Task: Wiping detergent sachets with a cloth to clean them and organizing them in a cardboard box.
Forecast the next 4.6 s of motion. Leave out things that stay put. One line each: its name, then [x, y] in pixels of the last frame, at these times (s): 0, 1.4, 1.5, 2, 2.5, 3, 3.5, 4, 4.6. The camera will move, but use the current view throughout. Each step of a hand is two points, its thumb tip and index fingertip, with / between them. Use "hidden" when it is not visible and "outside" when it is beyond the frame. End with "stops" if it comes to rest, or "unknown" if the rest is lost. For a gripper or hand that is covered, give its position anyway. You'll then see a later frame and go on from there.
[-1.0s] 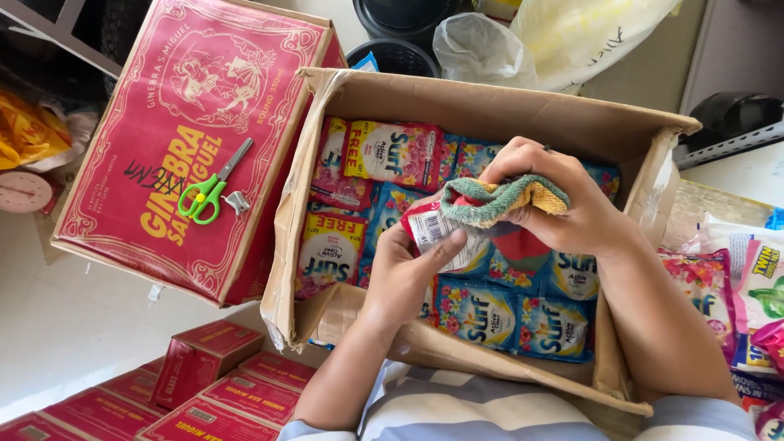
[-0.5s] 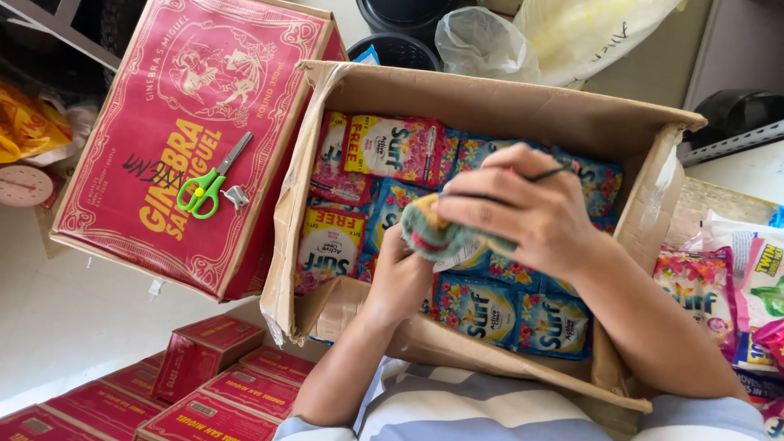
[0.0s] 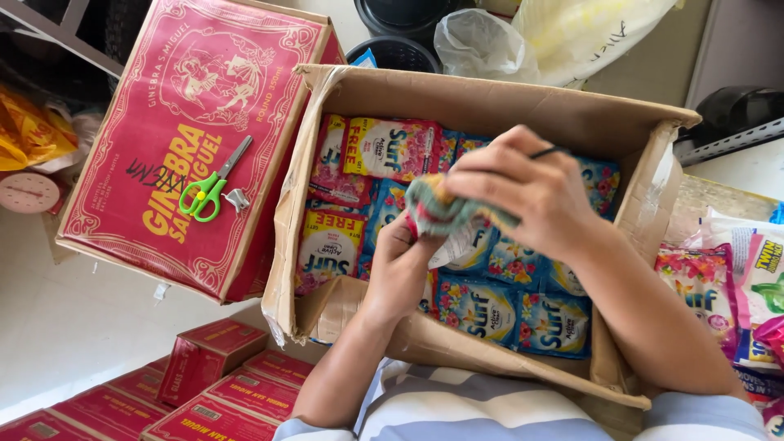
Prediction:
red and white detergent sachet: [456, 240] [448, 244] [443, 225] [432, 219] [416, 199] [418, 200] [422, 199] [436, 224] [431, 214]
multicolored knitted cloth: [447, 208] [437, 222] [475, 176] [480, 175] [518, 142] [448, 204] [493, 143] [516, 183] [444, 246]
left hand: [446, 225]/[459, 211] [445, 232]/[445, 191] [438, 224]/[439, 182] [427, 218]/[423, 174] [397, 212]/[388, 169] [393, 210]/[399, 169] [385, 210]/[388, 163] [360, 237]/[418, 204] [460, 237]/[469, 221]
right hand: [462, 186]/[449, 184] [460, 208]/[443, 197] [488, 173]/[474, 149] [471, 177]/[466, 144] [496, 135]/[508, 106] [448, 201]/[441, 173] [482, 152]/[490, 125] [492, 178]/[493, 154] [457, 222]/[446, 223]

